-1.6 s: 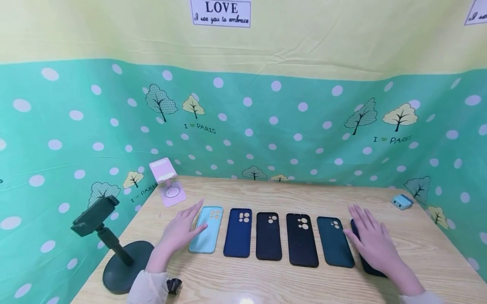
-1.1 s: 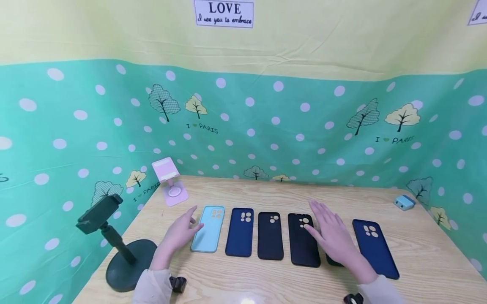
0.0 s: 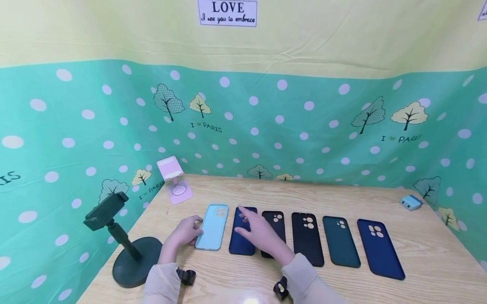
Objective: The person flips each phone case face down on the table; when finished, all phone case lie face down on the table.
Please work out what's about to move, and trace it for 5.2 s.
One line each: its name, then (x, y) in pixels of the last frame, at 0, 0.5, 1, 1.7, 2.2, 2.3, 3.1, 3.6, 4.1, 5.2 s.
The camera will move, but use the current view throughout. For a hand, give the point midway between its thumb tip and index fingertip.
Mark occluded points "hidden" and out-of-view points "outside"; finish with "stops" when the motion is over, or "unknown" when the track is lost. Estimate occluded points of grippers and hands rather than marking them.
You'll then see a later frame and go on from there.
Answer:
left hand: (198, 228) (198, 229) (197, 228) (197, 221) (200, 218) (200, 218) (201, 216) (205, 217) (208, 223) (203, 229)
right hand: (234, 218) (218, 222) (216, 228) (213, 229) (210, 230) (209, 230) (208, 223) (208, 222) (211, 223) (217, 227)

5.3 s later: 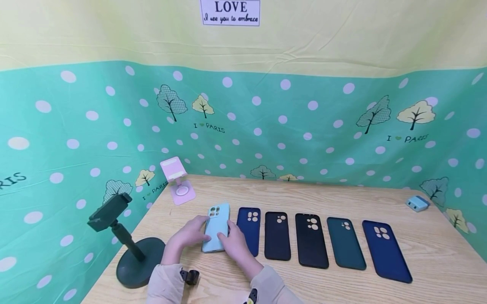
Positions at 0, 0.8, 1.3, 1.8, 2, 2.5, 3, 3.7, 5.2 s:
left hand: (205, 230) (206, 223) (220, 219) (235, 222) (235, 223) (231, 223) (230, 220) (234, 217) (239, 214)
right hand: (220, 228) (226, 225) (242, 220) (247, 222) stops

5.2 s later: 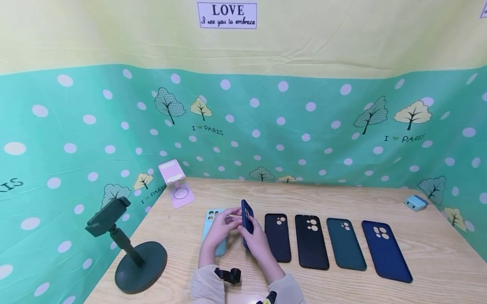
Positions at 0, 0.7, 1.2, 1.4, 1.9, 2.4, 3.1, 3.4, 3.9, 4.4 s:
right hand: (241, 222) (244, 221) (245, 221) (246, 221) (251, 220) (255, 222) (252, 223) (250, 223) (249, 224) (255, 219)

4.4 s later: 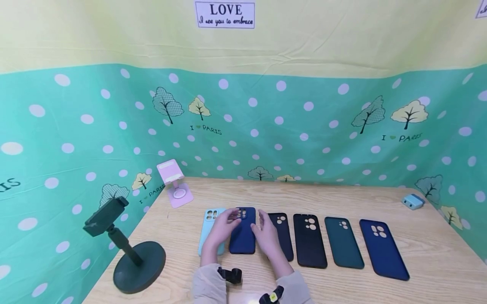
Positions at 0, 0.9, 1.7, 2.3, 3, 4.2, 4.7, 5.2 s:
small black phone case: (280, 236) (280, 236) (277, 237) (273, 232) (269, 230) (266, 227) stops
left hand: (236, 216) (258, 220) (264, 226) (260, 221) (256, 221) (254, 216) stops
right hand: (253, 218) (279, 214) (284, 220) (281, 219) (275, 221) (270, 223) (269, 224) (265, 222)

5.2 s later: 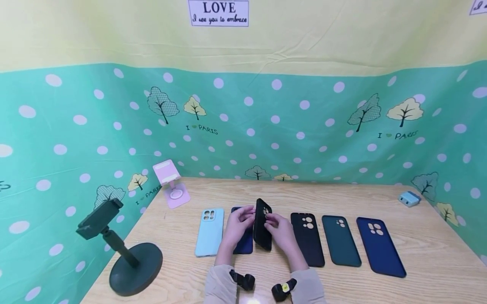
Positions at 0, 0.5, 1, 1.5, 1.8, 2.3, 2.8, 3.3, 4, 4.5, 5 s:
small black phone case: (263, 225) (263, 224) (263, 224) (264, 224) (265, 224) (268, 223) (272, 224) (273, 226) (272, 229) stops
left hand: (251, 213) (253, 213) (256, 214) (258, 216) (260, 218) (261, 221) (261, 221) (261, 222) (262, 222) (261, 217) (283, 220)
right hand: (263, 221) (262, 218) (259, 217) (260, 217) (262, 216) (268, 216) (278, 217) (280, 221) (279, 224) (284, 220) (308, 217)

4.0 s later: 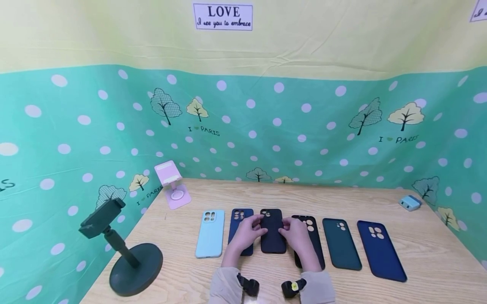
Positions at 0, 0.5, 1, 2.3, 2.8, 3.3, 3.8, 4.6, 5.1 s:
large black phone case: (309, 242) (309, 242) (309, 242) (306, 241) (304, 238) (303, 235) (304, 234) (302, 232) (299, 231)
left hand: (263, 224) (262, 219) (284, 222) (295, 231) (292, 228) (290, 227) (291, 226) (291, 222) (291, 220)
right hand: (280, 226) (285, 222) (309, 220) (316, 230) (314, 228) (312, 227) (310, 228) (304, 227) (300, 226)

